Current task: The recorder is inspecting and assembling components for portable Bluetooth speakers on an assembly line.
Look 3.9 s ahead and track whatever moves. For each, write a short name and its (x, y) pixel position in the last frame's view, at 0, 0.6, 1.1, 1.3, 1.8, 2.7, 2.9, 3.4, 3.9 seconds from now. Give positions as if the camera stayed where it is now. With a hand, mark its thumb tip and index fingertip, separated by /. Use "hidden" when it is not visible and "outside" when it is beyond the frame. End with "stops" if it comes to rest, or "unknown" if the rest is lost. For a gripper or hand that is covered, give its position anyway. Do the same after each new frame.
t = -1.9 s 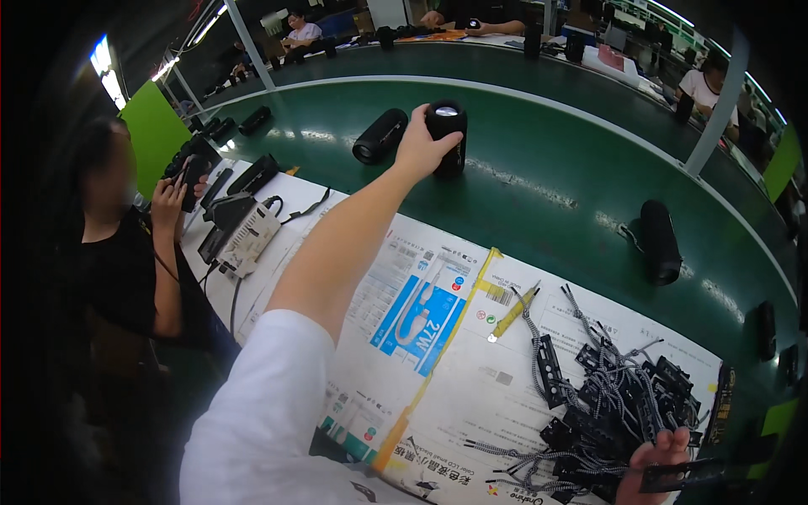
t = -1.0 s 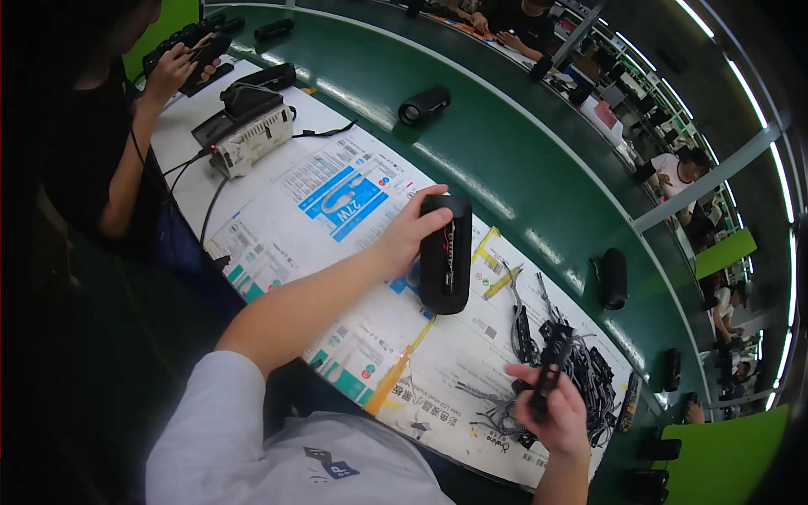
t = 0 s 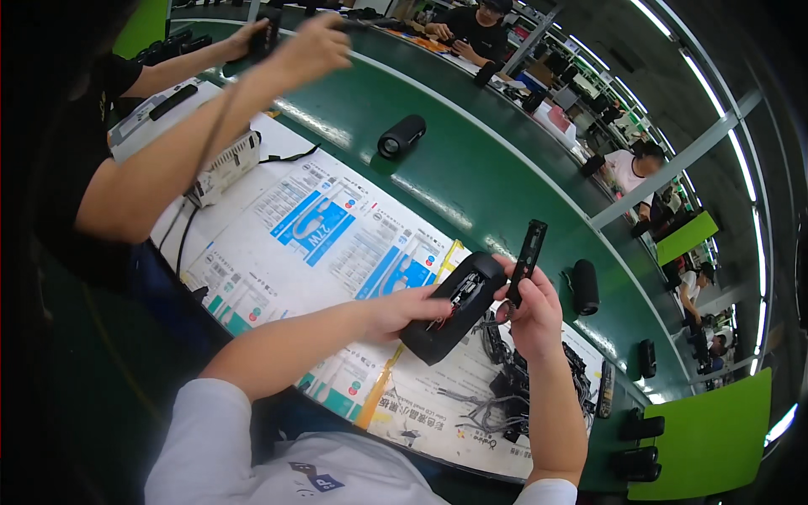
black cylindrical speaker: (453, 307) (433, 277) (435, 275) (433, 279) (425, 277) (435, 284) (437, 289) (456, 286) (485, 201)
black plastic strip with cord: (526, 263) (450, 283) (455, 279) (450, 279) (439, 276) (433, 277) (432, 280) (465, 275) (487, 194)
left hand: (450, 307)/(468, 306) (431, 266)/(432, 247) (443, 281)/(428, 248) (443, 285)/(426, 250) (433, 269)/(422, 252) (421, 267)/(461, 272) (423, 273)/(458, 283) (448, 281)/(456, 257) (406, 224)/(419, 225)
right hand: (525, 281)/(512, 267) (439, 316)/(461, 287) (434, 311)/(453, 285) (434, 312)/(452, 285) (442, 315)/(447, 303) (470, 310)/(469, 299) (464, 313)/(462, 303) (448, 303)/(451, 271) (483, 192)/(477, 199)

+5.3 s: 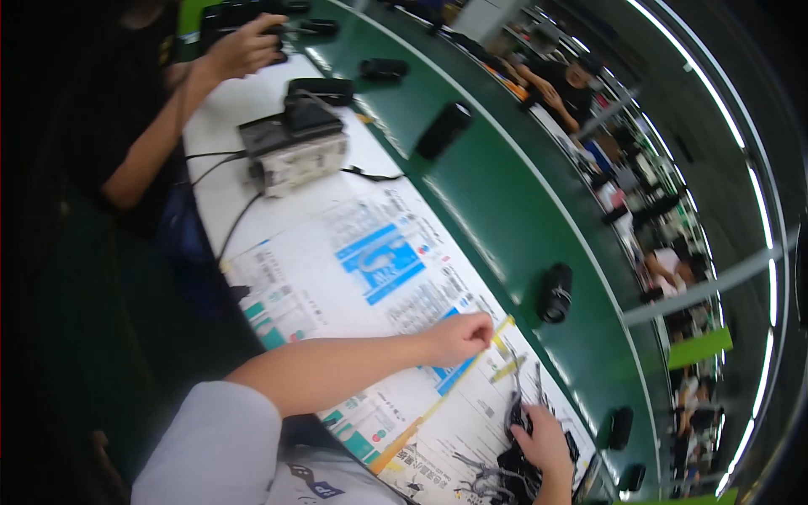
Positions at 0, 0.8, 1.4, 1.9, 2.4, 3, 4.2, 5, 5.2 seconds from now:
black cylindrical speaker: (443, 130) (443, 130) (443, 130) (443, 130) (443, 130) (443, 130) (549, 447) (536, 431) (533, 427)
black plastic strip with cord: hidden (589, 424) hidden hidden hidden (538, 475) (551, 445) (525, 442) (528, 443)
left hand: (482, 345)/(482, 342) (486, 362)/(489, 356) (485, 366)/(483, 361) (480, 353)/(479, 351) (471, 349)/(468, 344) (507, 172)/(529, 139) (468, 464)/(519, 399) (494, 414)/(500, 389) (489, 412)/(496, 385)
right hand: (514, 428)/(525, 409) (575, 430)/(582, 420) (549, 461)/(549, 440) (552, 466)/(549, 445) (518, 473)/(541, 448) (526, 492)/(525, 451) (547, 452)/(547, 432) (522, 457)/(515, 425) (523, 461)/(515, 425)

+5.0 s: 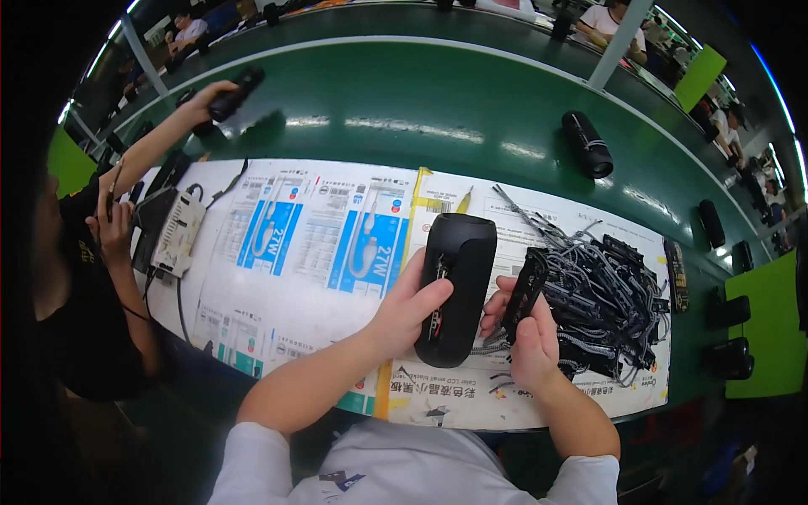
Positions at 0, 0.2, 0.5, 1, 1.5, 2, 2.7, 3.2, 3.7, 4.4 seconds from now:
black cylindrical speaker: (454, 289) (457, 291) (461, 279) (456, 266) (453, 272) (447, 274) (443, 273) (442, 287) (453, 190) (480, 115)
black plastic strip with cord: (524, 294) (527, 294) (524, 280) (499, 286) (478, 291) (469, 288) (457, 271) (444, 294) (460, 175) (474, 103)
left hand: (449, 286)/(456, 250) (447, 287)/(452, 248) (434, 273)/(436, 235) (443, 274)/(431, 229) (445, 284)/(424, 233) (460, 302)/(423, 235) (443, 274)/(429, 227) (436, 294)/(450, 251) (407, 240)/(405, 202) (452, 263)/(457, 235)
right hand: (526, 318)/(501, 279) (528, 325)/(501, 279) (513, 318)/(505, 276) (487, 332)/(504, 283) (476, 330)/(482, 296) (472, 327)/(476, 294) (493, 325)/(488, 306) (487, 320)/(482, 281) (455, 195)/(452, 191) (464, 115)/(497, 112)

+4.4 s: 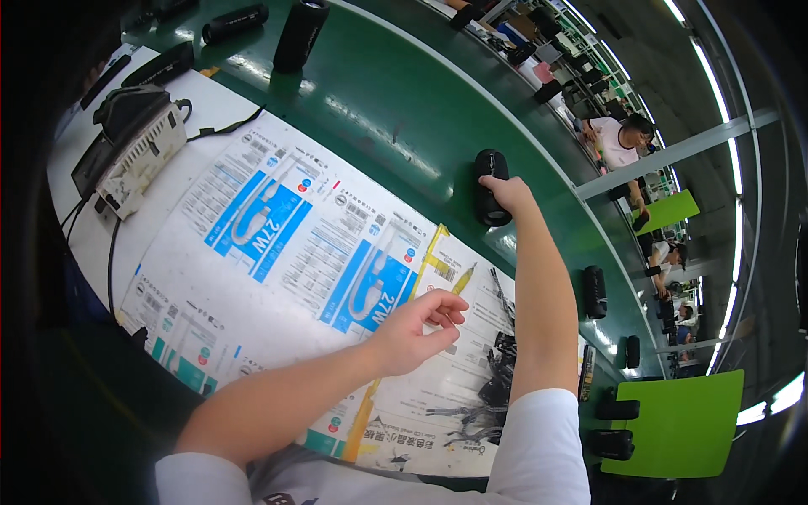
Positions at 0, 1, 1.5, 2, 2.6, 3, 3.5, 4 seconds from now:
black cylindrical speaker: (492, 187) (550, 246) stops
black cylindrical speaker: (299, 35) (299, 35) (299, 35) (299, 35) (299, 35) (299, 35) (386, 84) (406, 156)
left hand: (454, 336)/(464, 311) (438, 328)/(431, 321) (420, 325)/(411, 319) (421, 329)/(421, 323) (440, 324)/(441, 315) (380, 139)/(365, 105) (393, 79)/(395, 37) (367, 147)/(361, 138)
right hand: (482, 182)/(505, 190) outside outside (547, 386)/(554, 379) (558, 392)/(566, 389) (594, 411)/(601, 386) (591, 418)/(615, 400) (601, 410)/(598, 377)

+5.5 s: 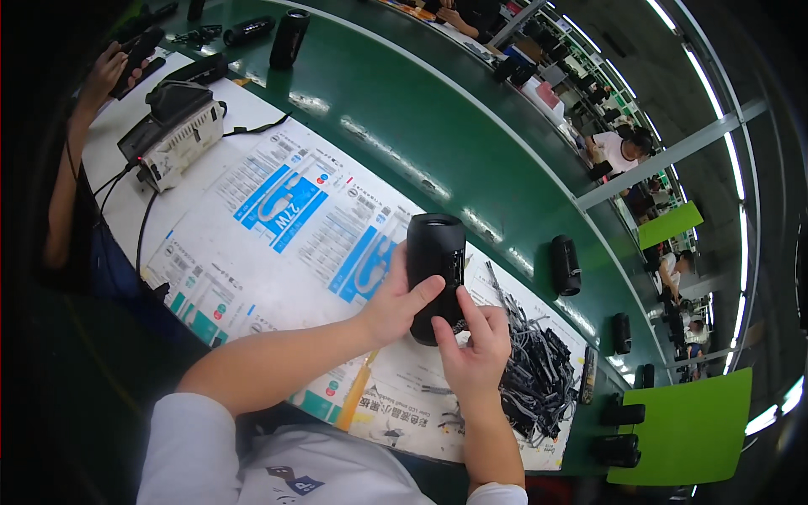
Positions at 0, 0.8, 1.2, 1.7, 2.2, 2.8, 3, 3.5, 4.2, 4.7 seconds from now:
black cylindrical speaker: (436, 278) (423, 274) (416, 277) (418, 278) (407, 254) (442, 177) (477, 167) (484, 176) (520, 219) (520, 219)
black plastic strip with cord: (460, 284) (441, 277) (397, 260) (402, 253) (413, 247) (452, 165) (481, 156) (484, 166) hidden hidden
left hand: (440, 277)/(430, 241) (436, 276)/(422, 240) (402, 246)/(440, 265) (392, 251)/(439, 259) (394, 247)/(423, 239) (392, 227)/(368, 184) (402, 236)/(394, 199) (409, 237)/(407, 213) (410, 232)/(412, 224) (410, 234)/(416, 228)
right hand: (440, 324)/(463, 291) (438, 328)/(453, 298) (453, 317)/(459, 304) (447, 304)/(448, 293) (415, 304)/(434, 261) (439, 186)/(442, 190) (465, 171)/(476, 179) (464, 179)/(500, 185) (504, 338)/(503, 331) (528, 383)/(532, 373)

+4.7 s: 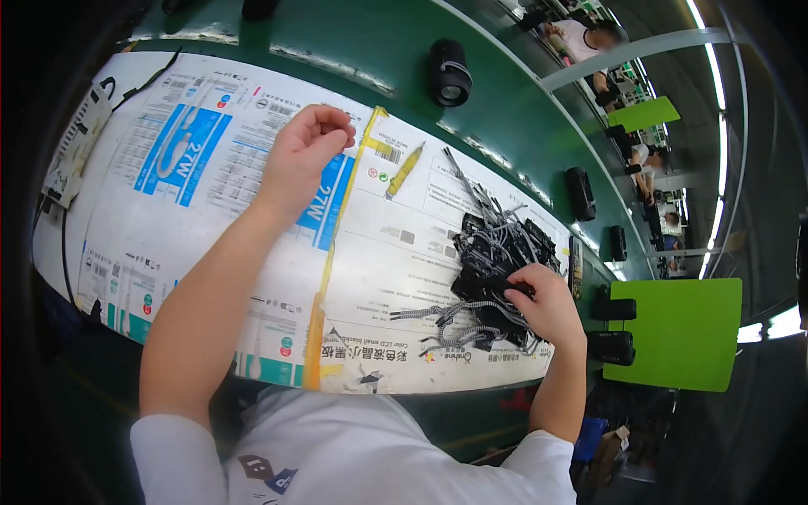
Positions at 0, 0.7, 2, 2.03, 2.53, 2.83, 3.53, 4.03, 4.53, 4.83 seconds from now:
black cylindrical speaker: (259, 8) (259, 8) (393, 64) (408, 82) (496, 252) (427, 260) (384, 197) (380, 205) (360, 198) (386, 206)
black plastic strip with cord: (518, 289) (600, 289) (526, 295) (525, 294) (538, 234) (520, 204) (406, 200) (408, 208) (388, 195) (383, 204)
left hand: (338, 133)/(346, 124) (345, 150)/(354, 130) (351, 54)/(320, 17) (360, 81)/(330, 36) (388, 209)/(416, 194) (402, 218)/(424, 226) (373, 183)/(365, 149) (394, 212)/(367, 157) (379, 179)/(360, 150) (371, 169)/(408, 182)
right hand: (515, 290)/(517, 277) (617, 287)/(619, 265) (539, 317)/(516, 273) (534, 313)/(510, 269) (525, 250)/(514, 224) (508, 230)/(489, 189) (396, 246)/(425, 205) (395, 246)/(416, 208) (412, 255)/(408, 240) (451, 240)/(447, 223)

